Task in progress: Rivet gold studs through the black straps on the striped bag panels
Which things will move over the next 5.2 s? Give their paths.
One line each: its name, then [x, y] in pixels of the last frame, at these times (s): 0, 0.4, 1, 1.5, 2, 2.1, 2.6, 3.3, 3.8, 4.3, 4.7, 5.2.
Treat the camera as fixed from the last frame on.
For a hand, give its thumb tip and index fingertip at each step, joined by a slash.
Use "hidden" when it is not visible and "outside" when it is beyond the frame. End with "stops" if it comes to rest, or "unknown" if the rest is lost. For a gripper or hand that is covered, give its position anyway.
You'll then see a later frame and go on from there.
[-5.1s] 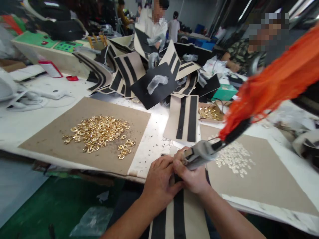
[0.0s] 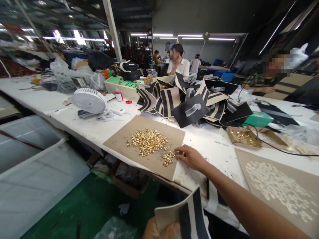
beige bag panel with black straps: hidden hidden outside outside outside outside outside outside outside [232, 237] [231, 227] [232, 224]
small gold stud fitting: hidden [173, 154] [219, 166] [221, 183] [222, 185] [221, 185] [221, 183] hidden hidden hidden hidden hidden
right hand: [178, 156]/[174, 151] [175, 155]/[173, 153] [222, 170]/[220, 172] [227, 189]/[221, 190] [228, 191]/[220, 189] [226, 190]/[220, 187] [225, 188]/[220, 186] [266, 208]/[242, 195] [245, 213]/[238, 212] [231, 185]/[232, 190] [229, 185]/[231, 190] [228, 184]/[230, 189]

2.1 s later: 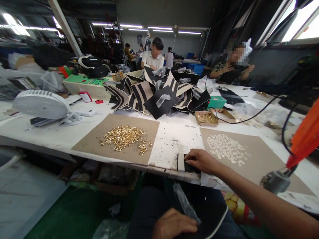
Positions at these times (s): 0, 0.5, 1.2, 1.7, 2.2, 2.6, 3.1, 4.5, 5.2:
beige bag panel with black straps: [204, 212] [204, 210] [198, 203] [203, 204] [195, 191] [194, 183] [194, 181] [197, 167] [196, 182]
left hand: outside/[200, 232] outside/[201, 229] [184, 164]/[183, 158] [192, 174]/[188, 167] [186, 159]/[186, 158] [185, 158]/[186, 154] [184, 157]/[186, 153] [195, 177]/[190, 164] unknown
right hand: [189, 161]/[185, 161] [189, 161]/[186, 160] [202, 162]/[193, 160] [197, 172]/[195, 174] [192, 157]/[195, 161] stops

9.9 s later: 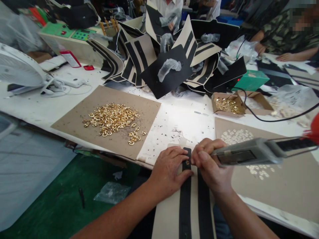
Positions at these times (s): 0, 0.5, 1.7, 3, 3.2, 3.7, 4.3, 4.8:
grey electric screwdriver on orange tether: [244, 153] [250, 154] [219, 145] [305, 222] [293, 222] stops
beige bag panel with black straps: [185, 202] [187, 205] [186, 212] [188, 214] [188, 217] [187, 209] [191, 192] [192, 187]
left hand: [194, 175]/[192, 160] [192, 174]/[190, 161] [193, 173]/[192, 159] [191, 175]/[189, 160] [193, 177]/[190, 160] [192, 176]/[189, 158] [189, 171]/[189, 155] [182, 162]/[181, 141]
right hand: [199, 152]/[206, 156] [205, 151]/[211, 158] [188, 153]/[195, 157] [241, 220]/[240, 205] [189, 166]/[184, 163] [191, 166]/[189, 167] [203, 163]/[201, 158] [203, 164]/[200, 164]

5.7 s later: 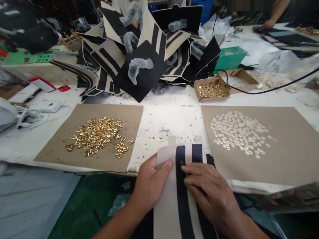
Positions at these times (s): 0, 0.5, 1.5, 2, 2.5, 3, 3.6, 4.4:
grey electric screwdriver on orange tether: [294, 199] [294, 199] [294, 199] [294, 199] [294, 199] [294, 199] [295, 203] [199, 138]
beige bag panel with black straps: [183, 198] [180, 193] [179, 193] [182, 208] [184, 218] [185, 219] [185, 219] [181, 214]
left hand: [173, 161]/[174, 159] [169, 157]/[169, 158] [166, 160]/[166, 148] [179, 172]/[180, 159] [179, 174]/[179, 160] [179, 175]/[178, 159] [180, 175]/[181, 164] [181, 177]/[180, 165]
right hand: [191, 183]/[186, 185] [187, 182]/[181, 182] [185, 177]/[178, 177] [184, 174]/[181, 176] [177, 162]/[176, 165] [177, 160]/[178, 164] [270, 208]/[283, 201] [167, 147]/[178, 151]

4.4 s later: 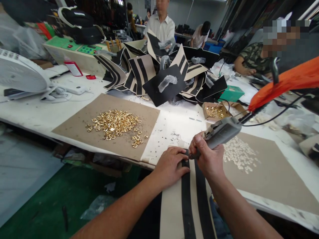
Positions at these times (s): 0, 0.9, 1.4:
grey electric screwdriver on orange tether: [219, 135] [209, 137] [209, 137]
right hand: [196, 137]/[199, 144] [185, 145]/[191, 149] [186, 144]/[190, 148]

